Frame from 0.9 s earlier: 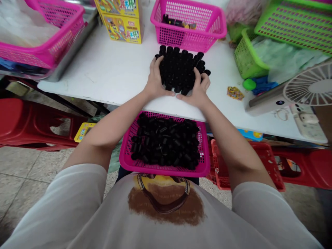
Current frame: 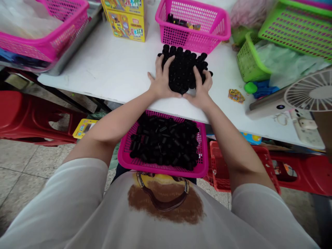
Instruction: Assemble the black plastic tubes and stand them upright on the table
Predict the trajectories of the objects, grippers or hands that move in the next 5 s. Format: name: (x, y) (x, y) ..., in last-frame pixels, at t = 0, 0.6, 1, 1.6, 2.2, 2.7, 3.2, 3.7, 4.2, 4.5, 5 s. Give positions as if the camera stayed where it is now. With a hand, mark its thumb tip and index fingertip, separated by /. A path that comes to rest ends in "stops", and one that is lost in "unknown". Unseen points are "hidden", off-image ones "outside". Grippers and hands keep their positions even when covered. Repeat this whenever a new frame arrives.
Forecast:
handful of black tube parts: hidden hidden hidden hidden (153, 125) (163, 144) (161, 148) (163, 142) (155, 133) (146, 132) (143, 133)
black plastic tube: hidden hidden hidden hidden (171, 123) (182, 131) (169, 146) (185, 126) (201, 101) stops
left hand: (182, 97)/(172, 57) (165, 99)/(161, 86) (148, 131)/(152, 117) (154, 143)/(157, 127) (159, 132)/(158, 127) (175, 151)/(171, 145) (173, 159)/(169, 142) (169, 148)/(172, 136) (160, 124)/(163, 124) (152, 124)/(154, 122) (146, 117)/(152, 118)
right hand: (180, 95)/(193, 69) (192, 102)/(209, 78) (168, 142)/(164, 132) (172, 137)/(168, 129) (170, 128)/(165, 118) (181, 130)/(178, 125) (164, 153)/(162, 145) (184, 130)/(185, 122) (195, 102)/(200, 92) (191, 119)/(193, 104) (166, 151)/(161, 144)

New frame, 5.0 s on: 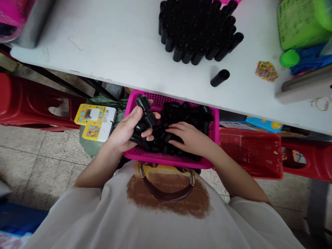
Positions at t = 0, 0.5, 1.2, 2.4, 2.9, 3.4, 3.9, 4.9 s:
handful of black tube parts: (144, 122) (139, 122) (161, 131) (154, 135) (156, 138) (155, 139) (160, 130) (165, 142)
black plastic tube: hidden (188, 126) (184, 130) (245, 90) (244, 87) (235, 87) stops
black plastic tube: hidden hidden hidden hidden hidden hidden (161, 140) (177, 150)
left hand: (147, 102)/(154, 103) (132, 97)/(148, 99) (166, 124)/(171, 119) (161, 113)/(163, 118) (165, 125)/(166, 120) (166, 125)/(164, 122) (160, 113)/(157, 114) (175, 151)/(174, 138)
right hand: (170, 140)/(165, 133) (184, 137)/(190, 124) (183, 139)/(188, 124) (229, 93)/(241, 82) (231, 90)/(246, 77) (226, 90)/(243, 82) (159, 153)/(163, 137) (165, 152)/(161, 142)

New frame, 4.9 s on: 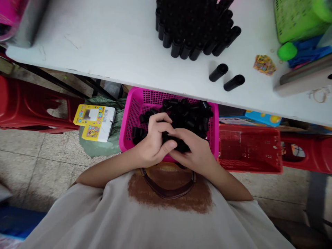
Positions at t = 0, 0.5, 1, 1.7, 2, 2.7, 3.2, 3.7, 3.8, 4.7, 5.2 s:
black plastic tube: (177, 143) (199, 76) (200, 73) stops
black plastic tube: hidden (132, 110) (133, 114) (119, 111) (121, 111) (141, 120) (162, 129) (172, 124) (171, 120) (165, 70) (159, 65)
black plastic tube: hidden hidden hidden hidden hidden (173, 129) (187, 131) (188, 135) (189, 134) (205, 132) (205, 134)
left hand: (176, 145)/(174, 133) (136, 116)/(126, 104) (141, 120)/(129, 109) (130, 120)/(115, 106) (131, 122)/(117, 105) (147, 125)/(142, 114) (168, 136)/(167, 125) (168, 123)/(179, 115) (170, 118)/(182, 112) (172, 81)/(169, 64) (152, 122)/(151, 116)
right hand: (166, 147)/(161, 137) (193, 80)/(201, 67) (154, 140)/(151, 126) (162, 126)/(156, 120) (149, 133)/(139, 127) (164, 126)/(167, 126) (176, 135)/(172, 128) (175, 131)/(177, 123) (175, 131)/(176, 122) (191, 130)/(193, 124) (202, 132)/(197, 129)

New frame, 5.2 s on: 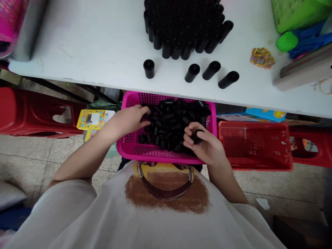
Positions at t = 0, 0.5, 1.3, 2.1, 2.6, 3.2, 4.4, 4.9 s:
black plastic tube: (196, 136) (182, 137) (224, 90) (208, 80) stops
black plastic tube: hidden hidden hidden (155, 130) (155, 131) (133, 85) (139, 73) (139, 73)
black plastic tube: hidden hidden hidden (172, 134) (173, 142) (188, 139) (177, 130) (171, 136)
left hand: (148, 124)/(148, 118) (161, 133)/(164, 120) (149, 131)/(142, 124) (163, 141)/(163, 124) (163, 143)/(163, 123) (143, 98)/(127, 58) (156, 138)/(160, 130) (166, 141)/(166, 131)
right hand: (195, 133)/(192, 130) (172, 141)/(181, 131) (211, 96)/(223, 78) (167, 141)/(161, 124) (170, 146)/(165, 133) (176, 135)/(172, 125) (175, 135)/(169, 123) (171, 140)/(165, 131)

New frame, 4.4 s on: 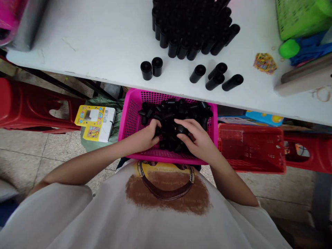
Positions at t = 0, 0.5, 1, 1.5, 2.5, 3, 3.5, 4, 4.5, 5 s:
black plastic tube: (218, 70) (218, 70) (218, 70) (218, 70) (218, 70) (218, 70) (218, 70) (203, 67) stops
black plastic tube: (233, 82) (233, 82) (233, 82) (233, 82) (233, 82) (233, 82) (232, 83) (215, 62) stops
black plastic tube: (197, 73) (197, 73) (197, 73) (200, 63) (199, 63) (199, 63) (199, 63) hidden hidden hidden
black plastic tube: (157, 66) (157, 66) (157, 66) (157, 66) (157, 66) (157, 66) (157, 66) (179, 60) stops
black plastic tube: (146, 71) (146, 71) (146, 71) (146, 71) (146, 71) (146, 71) (146, 71) (168, 58) stops
black plastic tube: (182, 129) (176, 135) (172, 138) (203, 76) (201, 78) (201, 78) (201, 78) (193, 66) stops
black plastic tube: (158, 131) (159, 135) (156, 143) (139, 118) (165, 130) (163, 134) (137, 69) (157, 57) stops
left hand: (158, 137)/(161, 129) (169, 140)/(169, 131) (171, 141)/(175, 132) (142, 116)/(141, 109) (159, 132)/(162, 123) (167, 144)/(170, 128) (150, 82)/(134, 58) (170, 80)/(161, 44) (152, 134)/(165, 125) (150, 132)/(159, 117)
right hand: (177, 134)/(172, 122) (175, 140)/(170, 130) (176, 135)/(160, 132) (180, 101)/(182, 78) (166, 136)/(165, 122) (161, 154)/(156, 120) (203, 90)/(229, 57) (185, 78)/(232, 31) (178, 138)/(174, 127) (182, 141)/(182, 134)

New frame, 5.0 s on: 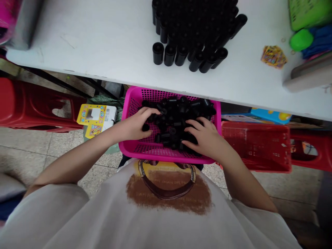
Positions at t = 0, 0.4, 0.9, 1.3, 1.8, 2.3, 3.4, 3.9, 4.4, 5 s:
black plastic tube: hidden hidden (187, 127) (188, 126) (199, 139) (195, 135) (234, 83) (233, 65) stops
black plastic tube: hidden hidden (165, 133) (166, 135) (163, 141) (161, 130) (140, 100) (148, 119) (160, 128) (235, 91)
left hand: (151, 131)/(160, 116) (169, 134)/(174, 119) (164, 142)/(169, 135) (168, 142)/(169, 141) (162, 152)/(166, 144) (175, 140)/(171, 131) (151, 107)/(153, 89) (160, 123)/(157, 115) (160, 122)/(165, 108) (148, 127)/(146, 109)
right hand: (183, 140)/(184, 132) (176, 135)/(173, 123) (183, 127)/(178, 123) (183, 126)/(177, 121) (192, 136)/(187, 133) (187, 141)/(186, 129) (231, 86)/(228, 70) (170, 132)/(173, 125) (166, 142)/(163, 125) (222, 98)/(245, 89)

